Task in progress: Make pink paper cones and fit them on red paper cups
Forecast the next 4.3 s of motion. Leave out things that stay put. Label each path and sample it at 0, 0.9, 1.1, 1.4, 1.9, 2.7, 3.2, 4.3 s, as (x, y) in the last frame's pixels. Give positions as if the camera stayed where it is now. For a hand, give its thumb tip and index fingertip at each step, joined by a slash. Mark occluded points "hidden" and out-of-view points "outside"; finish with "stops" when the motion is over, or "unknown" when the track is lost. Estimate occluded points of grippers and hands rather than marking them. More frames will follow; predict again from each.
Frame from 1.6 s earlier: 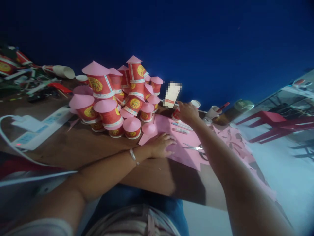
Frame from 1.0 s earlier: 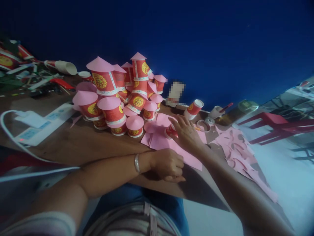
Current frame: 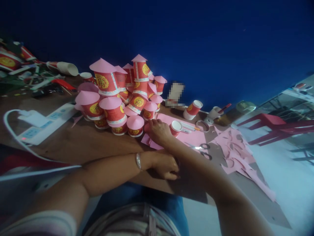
pink paper cone: (147, 128) (177, 123) (188, 139) (188, 144) (187, 153) (186, 151) (187, 143) (178, 126)
left hand: (177, 179)/(171, 175) (182, 162)/(172, 161) (180, 144)/(178, 145) (178, 131)/(172, 136) (177, 132)/(171, 139) (184, 149)/(178, 151) (184, 146)/(175, 147) (176, 122)/(166, 125)
right hand: (148, 128)/(150, 124) (171, 125)/(171, 113) (184, 134)/(182, 119) (181, 140)/(175, 127) (194, 135)/(190, 130) (188, 152)/(186, 147) (191, 148)/(189, 143) (185, 125)/(186, 131)

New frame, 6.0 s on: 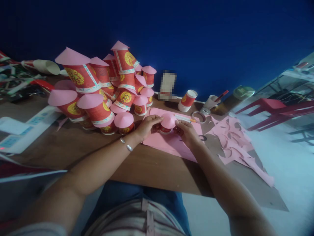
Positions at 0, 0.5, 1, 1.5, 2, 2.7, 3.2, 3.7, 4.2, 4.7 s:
red paper cup: (166, 127) (166, 127) (166, 127) (166, 127) (166, 127) (166, 127) (162, 131) stops
left hand: (165, 118)/(159, 122) (160, 115)/(156, 115) (165, 122)/(168, 107) (165, 123)/(168, 112) (166, 122)/(167, 111) (163, 117)/(164, 112) (164, 120)/(163, 117) stops
right hand: (175, 121)/(176, 126) (180, 119)/(179, 119) (172, 122)/(178, 107) (170, 123)/(174, 110) (169, 123)/(173, 110) (169, 123)/(173, 110) (168, 128)/(170, 112) stops

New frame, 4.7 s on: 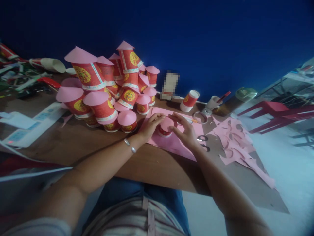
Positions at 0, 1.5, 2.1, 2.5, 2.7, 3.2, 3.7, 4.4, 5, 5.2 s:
left hand: (164, 117)/(165, 117) (164, 114)/(163, 115) (167, 115)/(164, 113) (166, 115)/(164, 113) (166, 116)/(164, 114) (166, 116)/(164, 114) (160, 111)/(160, 114) (165, 117)/(163, 115) stops
right hand: (169, 127)/(172, 111) (167, 128)/(177, 109) (167, 127)/(174, 110) (167, 127)/(173, 110) (167, 128)/(172, 111) (167, 128)/(172, 111) (170, 127)/(177, 109) (174, 125)/(179, 110) (174, 119)/(176, 113) (175, 122)/(179, 111)

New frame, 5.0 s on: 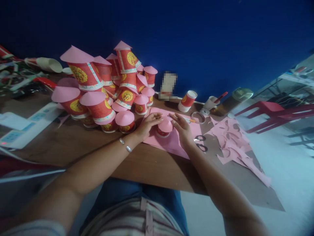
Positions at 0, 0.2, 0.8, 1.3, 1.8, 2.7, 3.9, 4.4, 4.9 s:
left hand: (164, 119)/(162, 115) (163, 119)/(161, 114) (161, 117)/(161, 114) (167, 139)/(170, 125) (171, 141)/(166, 130) (162, 120)/(159, 125) (167, 123)/(160, 126) (166, 120)/(159, 126) (169, 142)/(169, 124)
right hand: (172, 119)/(174, 113) (173, 122)/(177, 111) (171, 126)/(177, 110) (182, 119)/(184, 113) (172, 127)/(177, 112) (167, 130)/(172, 113) (166, 130)/(171, 113) (167, 130)/(172, 112) (183, 120)/(186, 110)

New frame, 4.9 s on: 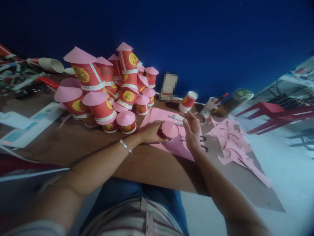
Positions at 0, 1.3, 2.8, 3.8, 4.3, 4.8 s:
left hand: (170, 142)/(170, 125) (171, 138)/(168, 126) (167, 133)/(159, 136) (167, 134)/(161, 133) (166, 135)/(163, 134) (163, 140)/(160, 134)
right hand: (184, 120)/(186, 111) (169, 130)/(178, 113) (166, 130)/(173, 114) stops

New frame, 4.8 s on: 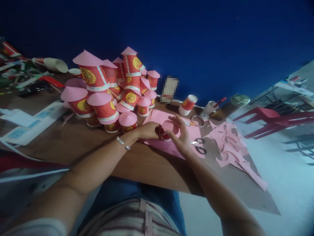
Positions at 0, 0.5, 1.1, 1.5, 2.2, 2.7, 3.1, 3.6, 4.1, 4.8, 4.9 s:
red paper cup: (164, 133) (166, 133) (165, 132) (165, 132) (168, 130) (176, 116) (163, 69) (153, 64) stops
pink paper cone: (168, 127) (172, 129) (170, 128) (171, 128) (170, 123) (180, 107) (167, 58) (154, 53) stops
left hand: (163, 141)/(160, 135) (169, 143)/(166, 128) (169, 142)/(164, 130) (168, 142)/(164, 129) (168, 138)/(163, 126) (167, 132)/(162, 123) (163, 132)/(161, 132) stops
right hand: (166, 131)/(175, 115) (182, 105)/(175, 94) (180, 90)/(173, 86) (181, 91)/(176, 85) (170, 139)/(170, 125) (172, 124)/(177, 114) (158, 78)/(167, 67) (149, 71)/(156, 62) (150, 73)/(156, 66) (156, 79)/(160, 70) (158, 92)/(159, 83)

